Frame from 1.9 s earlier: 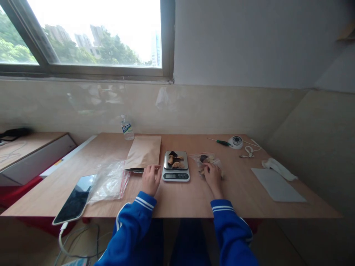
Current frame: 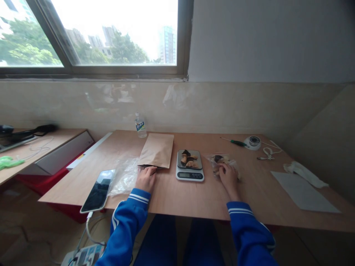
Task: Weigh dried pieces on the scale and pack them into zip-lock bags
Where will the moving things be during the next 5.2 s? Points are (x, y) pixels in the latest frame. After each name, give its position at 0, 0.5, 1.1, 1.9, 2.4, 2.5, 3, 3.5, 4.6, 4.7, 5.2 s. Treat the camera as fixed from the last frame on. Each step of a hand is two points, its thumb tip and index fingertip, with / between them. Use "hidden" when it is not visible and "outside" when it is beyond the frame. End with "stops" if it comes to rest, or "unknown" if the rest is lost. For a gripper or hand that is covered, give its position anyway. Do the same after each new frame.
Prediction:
left hand: (155, 173)/(158, 170) (188, 159)/(188, 159) (180, 160)/(182, 159) (156, 168)/(157, 166) (155, 168)/(156, 165) (155, 169)/(156, 167) (154, 161)/(154, 160) (154, 157)/(150, 159) (182, 162)/(180, 163) (182, 161)/(180, 161) (163, 171)/(165, 167)

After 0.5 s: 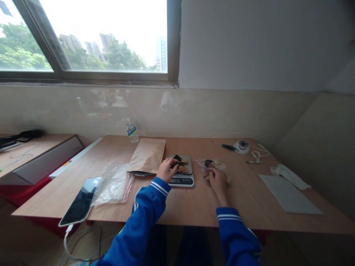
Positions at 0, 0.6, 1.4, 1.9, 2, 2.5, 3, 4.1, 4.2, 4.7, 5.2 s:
left hand: (177, 164)/(178, 164) (169, 166)/(172, 164) (146, 174)/(148, 172) (145, 174)/(146, 171) (146, 174)/(146, 173) (144, 167)/(145, 166) (143, 163)/(140, 164) (172, 168)/(170, 168) (172, 166)/(170, 166) (152, 177)/(154, 173) (149, 165)/(151, 161)

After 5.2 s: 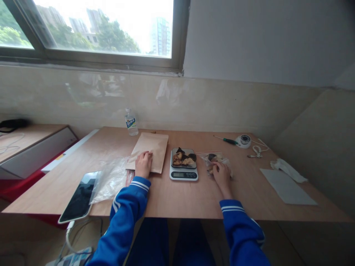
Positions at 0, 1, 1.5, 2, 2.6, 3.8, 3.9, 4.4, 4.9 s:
clear zip-lock bag: hidden (127, 178) (173, 206) (159, 192) hidden (175, 185) (175, 186) (173, 186) (172, 186)
bunch of brown dried pieces: (184, 158) (184, 158) (184, 158) (184, 158) (183, 157) (183, 176) (184, 176) (181, 177) (170, 184)
left hand: (150, 159)/(152, 155) (127, 188)/(130, 178) (160, 208)/(162, 195) (150, 198)/(150, 189) unknown
right hand: (215, 166)/(211, 164) (221, 188)/(216, 181) (193, 212)/(189, 206) (190, 170)/(191, 160) (184, 162)/(186, 155) (182, 169)/(180, 171) (177, 174)/(179, 173) (171, 182)/(172, 172) (174, 162)/(167, 156)

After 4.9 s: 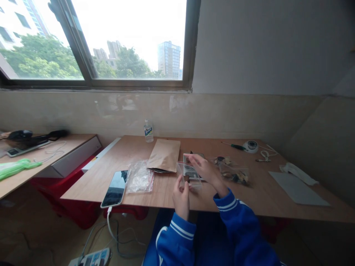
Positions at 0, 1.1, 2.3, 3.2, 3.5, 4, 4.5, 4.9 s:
clear zip-lock bag: (188, 180) (188, 179) (188, 179) (190, 179) (188, 175) (192, 180) (197, 185) (196, 188)
bunch of brown dried pieces: (187, 179) (193, 161) (192, 168) (191, 183) (190, 178) (195, 184) (198, 189) (195, 191)
left hand: (188, 179)/(182, 175) (188, 179)/(182, 175) (188, 181)/(182, 176) (190, 180)/(183, 175) (181, 174)/(176, 168) (181, 175)/(181, 176) (181, 176)/(182, 178) (180, 178)/(179, 177)
right hand: (190, 159)/(184, 155) (196, 153)/(190, 157) (187, 171)/(188, 168) (197, 179)/(198, 166) (197, 180)/(197, 172) (205, 174)/(198, 173) (213, 175)/(210, 174) (214, 179)/(211, 178)

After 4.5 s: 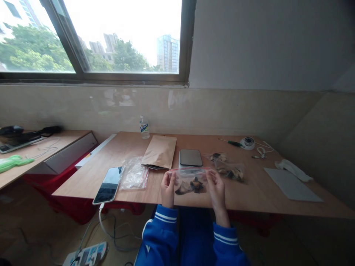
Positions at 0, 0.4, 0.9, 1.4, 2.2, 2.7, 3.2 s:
clear zip-lock bag: (190, 182) (189, 185) (188, 186) (185, 185) (184, 188) stops
bunch of brown dried pieces: (191, 186) (188, 188) (188, 189) (186, 188) (184, 191) (184, 195) (182, 194)
left hand: (174, 173)/(176, 175) (173, 174)/(173, 174) (171, 177)/(171, 178) (176, 178)/(176, 180) (175, 180)/(175, 180) (175, 181)/(175, 182) (170, 179)/(171, 178)
right hand: (207, 172)/(204, 171) (208, 176)/(205, 175) (207, 177)/(205, 178) (194, 178)/(193, 169) (185, 176)/(185, 182) stops

